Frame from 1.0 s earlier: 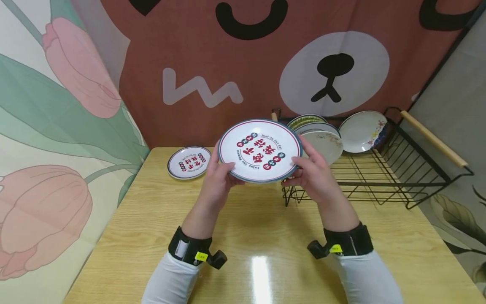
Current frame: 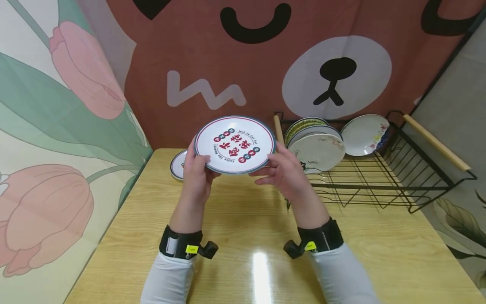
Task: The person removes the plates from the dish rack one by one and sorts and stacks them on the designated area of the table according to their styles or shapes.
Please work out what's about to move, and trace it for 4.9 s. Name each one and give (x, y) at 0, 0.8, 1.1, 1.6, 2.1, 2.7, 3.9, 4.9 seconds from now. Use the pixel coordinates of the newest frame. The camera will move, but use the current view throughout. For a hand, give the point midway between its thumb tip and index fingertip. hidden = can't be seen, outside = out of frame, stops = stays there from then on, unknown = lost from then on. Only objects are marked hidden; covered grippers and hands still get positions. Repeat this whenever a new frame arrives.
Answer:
white plate with red characters and blue rim: (235, 145) (201, 139) (196, 144) (193, 156) (191, 162) (192, 163) (193, 161) (192, 159)
left hand: (206, 143) (178, 147) (175, 153) (174, 164) (173, 171) (175, 173) (179, 174) (179, 171)
right hand: (266, 145) (252, 150) (247, 154) (239, 167) (235, 173) (236, 173) (234, 175) (225, 171)

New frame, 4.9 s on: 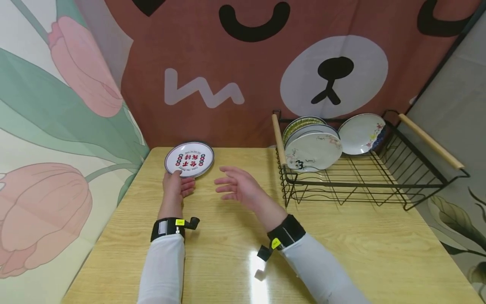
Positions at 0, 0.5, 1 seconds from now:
left hand: (177, 170) (180, 155) (196, 146)
right hand: (223, 170) (239, 138) (267, 114)

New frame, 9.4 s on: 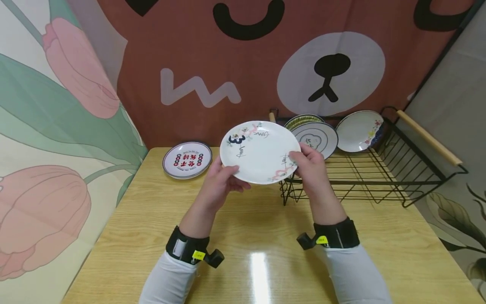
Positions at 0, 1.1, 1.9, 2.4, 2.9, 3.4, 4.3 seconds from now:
white plate with floral and dark cartoon pattern: (260, 152) (223, 139) (197, 146) (188, 155) (189, 158) stops
left hand: (238, 156) (204, 148) (182, 153) (174, 162) (175, 166) (175, 170) (176, 171)
right hand: (292, 146) (268, 149) (235, 155) (226, 163) (218, 171) stops

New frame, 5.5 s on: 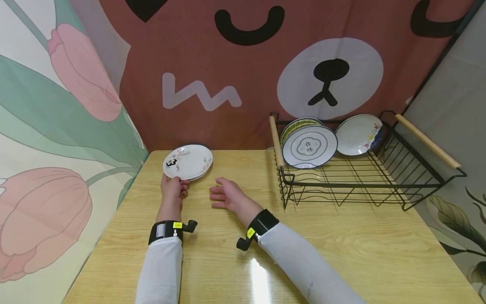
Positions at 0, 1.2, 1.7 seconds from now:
left hand: (173, 176) (185, 147) (210, 147)
right hand: (218, 180) (214, 140) (242, 119)

